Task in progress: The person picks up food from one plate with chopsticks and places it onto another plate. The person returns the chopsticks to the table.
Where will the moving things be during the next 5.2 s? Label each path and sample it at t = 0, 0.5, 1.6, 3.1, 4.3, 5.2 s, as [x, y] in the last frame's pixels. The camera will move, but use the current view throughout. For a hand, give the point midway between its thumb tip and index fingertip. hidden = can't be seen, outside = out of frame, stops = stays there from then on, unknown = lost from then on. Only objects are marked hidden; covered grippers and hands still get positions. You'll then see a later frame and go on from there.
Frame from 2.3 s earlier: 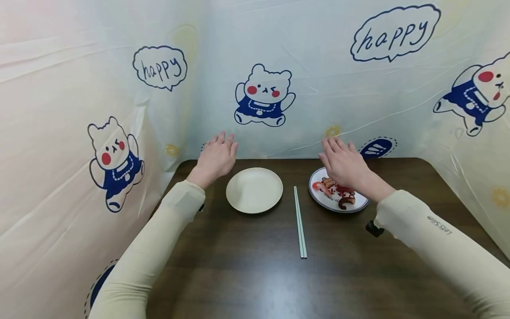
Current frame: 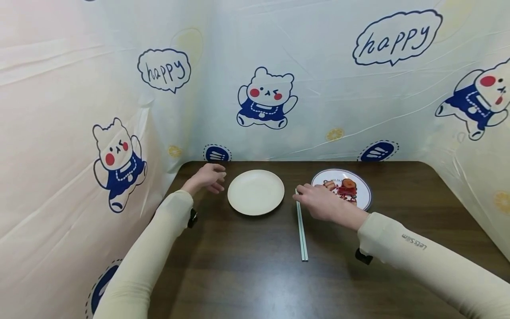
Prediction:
pair of pale green chopsticks: [301, 224] [301, 224] [300, 224] [293, 227] [289, 229] [289, 229]
left hand: [217, 172] [221, 179] [224, 184] stops
right hand: [293, 202] [294, 216] [294, 226] [289, 233] [282, 235] [271, 234]

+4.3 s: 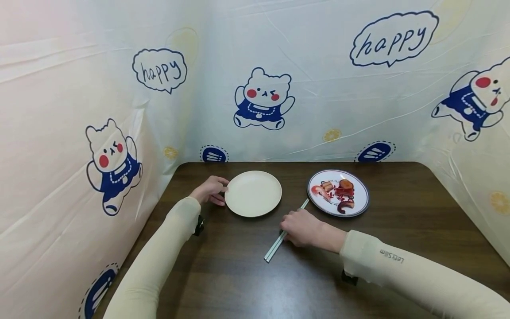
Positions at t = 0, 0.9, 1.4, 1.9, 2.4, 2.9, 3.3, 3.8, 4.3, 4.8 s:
pair of pale green chopsticks: [287, 230] [287, 230] [288, 230] [288, 231] [289, 230] [290, 230] [289, 230] [283, 229] [278, 225] [279, 211]
right hand: [280, 237] [268, 236] [270, 237] [273, 236] [276, 237] [274, 236] [272, 237] [267, 236] [263, 231] [266, 215]

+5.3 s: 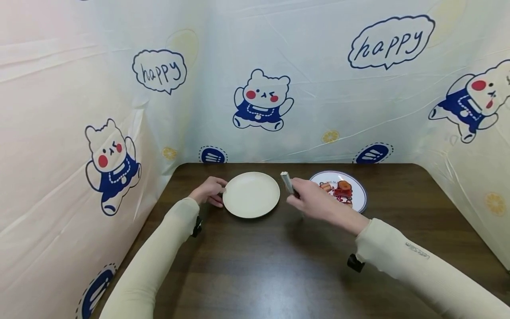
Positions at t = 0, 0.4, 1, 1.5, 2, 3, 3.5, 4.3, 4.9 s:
pair of pale green chopsticks: [291, 191] [305, 186] [307, 190] [309, 190] [311, 191] [312, 193] [320, 185] [325, 182] [331, 179]
right hand: [282, 197] [294, 184] [297, 189] [297, 189] [295, 187] [295, 191] [307, 177] [315, 172] [322, 169]

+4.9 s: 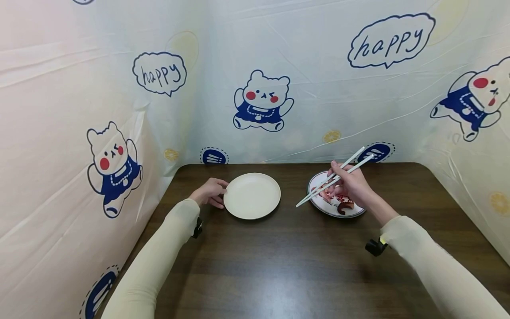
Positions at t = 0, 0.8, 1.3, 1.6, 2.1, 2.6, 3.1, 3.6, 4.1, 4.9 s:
pair of pale green chopsticks: [332, 179] [340, 175] [353, 175] [358, 175] [364, 175] [361, 175] stops
right hand: [323, 169] [333, 166] [345, 165] [350, 166] [354, 166] [349, 167] [343, 168] [343, 169] [344, 169] [347, 170]

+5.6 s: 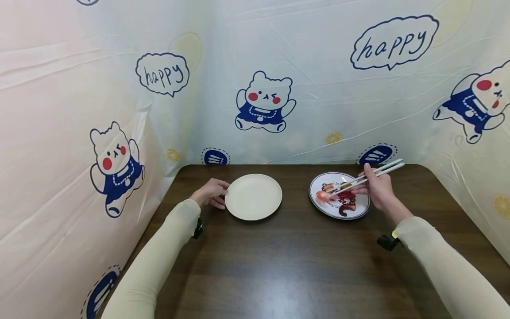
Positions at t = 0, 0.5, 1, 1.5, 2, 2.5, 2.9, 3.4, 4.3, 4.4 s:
pair of pale green chopsticks: [365, 179] [364, 173] [363, 164] [360, 160] [355, 158] [349, 159] [341, 159] [335, 159] [314, 163] [311, 163]
pink shrimp: [325, 196] [327, 193] [328, 185] [327, 182] [323, 180] [318, 180] [311, 181] [303, 179] [283, 184] [280, 184]
right hand: [357, 170] [355, 165] [355, 155] [352, 151] [348, 149] [342, 150] [335, 150] [329, 150] [308, 154] [305, 155]

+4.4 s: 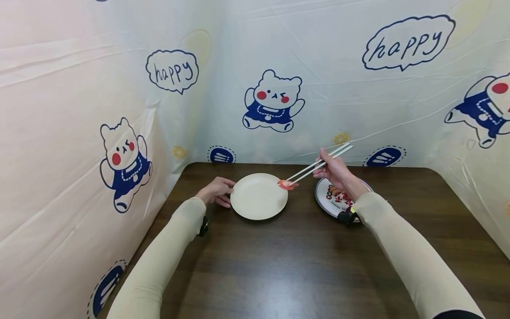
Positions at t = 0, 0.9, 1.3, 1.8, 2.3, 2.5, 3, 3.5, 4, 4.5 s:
pair of pale green chopsticks: [319, 164] [305, 167] [298, 171] [287, 174] [281, 177] [281, 177] [278, 179] [277, 181] [279, 179] [282, 178]
pink shrimp: [287, 184] [273, 189] [266, 190] [256, 195] [250, 198] [249, 198] [248, 200] stops
right hand: [312, 155] [297, 160] [291, 163] [279, 167] [272, 169] [271, 170] [270, 171] [269, 172] [272, 170] [273, 169]

